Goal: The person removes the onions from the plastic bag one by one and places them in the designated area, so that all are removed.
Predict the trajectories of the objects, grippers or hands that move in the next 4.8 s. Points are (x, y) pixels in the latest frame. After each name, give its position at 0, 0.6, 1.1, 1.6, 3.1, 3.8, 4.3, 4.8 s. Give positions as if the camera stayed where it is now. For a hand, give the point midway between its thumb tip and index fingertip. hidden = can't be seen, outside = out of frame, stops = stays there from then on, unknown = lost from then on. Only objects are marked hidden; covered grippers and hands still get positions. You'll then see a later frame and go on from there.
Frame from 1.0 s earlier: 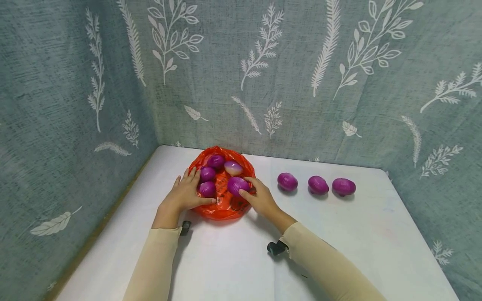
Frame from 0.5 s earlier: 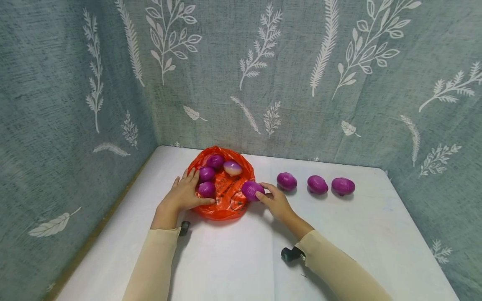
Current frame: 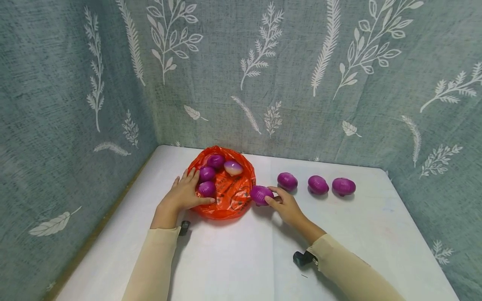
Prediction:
purple onion: (261, 196) (276, 200) (283, 202) (286, 205) (283, 204) (285, 205) (290, 208) (290, 208)
right hand: (259, 193) (273, 197) (281, 199) (284, 200) (283, 199) (277, 204) (282, 208) (281, 206)

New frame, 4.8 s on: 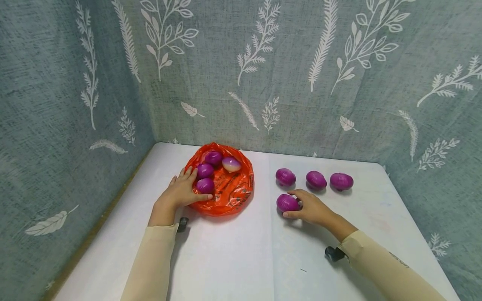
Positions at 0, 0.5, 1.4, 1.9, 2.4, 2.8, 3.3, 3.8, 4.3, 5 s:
purple onion: (205, 186) (205, 186) (205, 186) (205, 186) (205, 186) (210, 187) (222, 185) (234, 181) (254, 179) (280, 181)
right hand: (279, 202) (271, 192) (226, 185) (209, 179) (199, 180) (205, 181) (219, 179) (233, 175) (254, 174) (281, 178)

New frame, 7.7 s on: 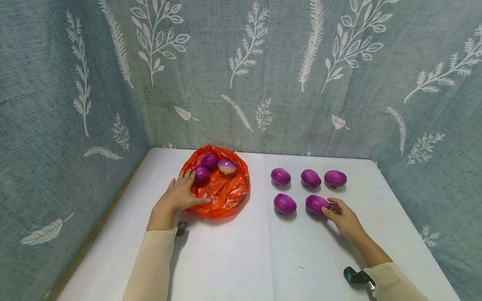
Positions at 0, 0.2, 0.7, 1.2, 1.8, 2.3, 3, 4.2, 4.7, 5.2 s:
right hand: (318, 202) (318, 202) (316, 202) (317, 196) (306, 201) (312, 204) (303, 191) (230, 177) (217, 170) (217, 165)

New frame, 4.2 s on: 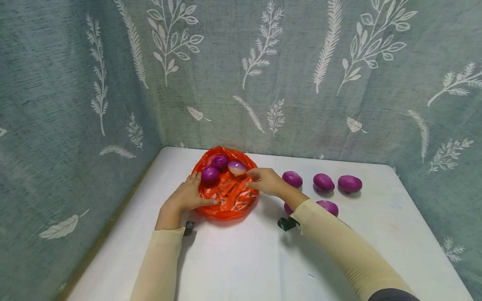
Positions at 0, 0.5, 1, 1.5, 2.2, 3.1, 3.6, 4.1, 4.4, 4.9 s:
pale purple and white onion: (237, 168) (236, 168) (236, 166) (235, 173) (236, 178) (254, 179) (276, 180) (310, 184) (322, 187) (336, 193)
right hand: (240, 179) (227, 171) (227, 166) (227, 173) (228, 178) (249, 178) (273, 179) (306, 184) (319, 186) (333, 192)

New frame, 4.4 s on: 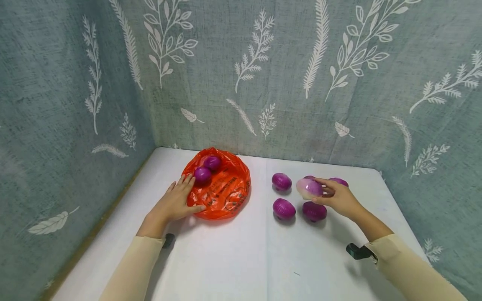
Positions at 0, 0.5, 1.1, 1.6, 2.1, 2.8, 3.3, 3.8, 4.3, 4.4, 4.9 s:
pale purple and white onion: (310, 189) (322, 195) (337, 202) (341, 209) (344, 214) stops
right hand: (306, 188) (320, 194) (334, 201) (338, 208) (340, 213) (344, 216) stops

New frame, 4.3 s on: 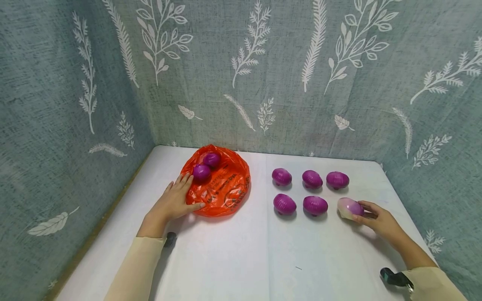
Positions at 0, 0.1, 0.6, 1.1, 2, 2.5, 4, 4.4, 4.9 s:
right hand: (347, 208) (346, 207) (345, 206) (346, 206) (316, 182) (275, 174) (200, 169) (195, 168) (193, 172)

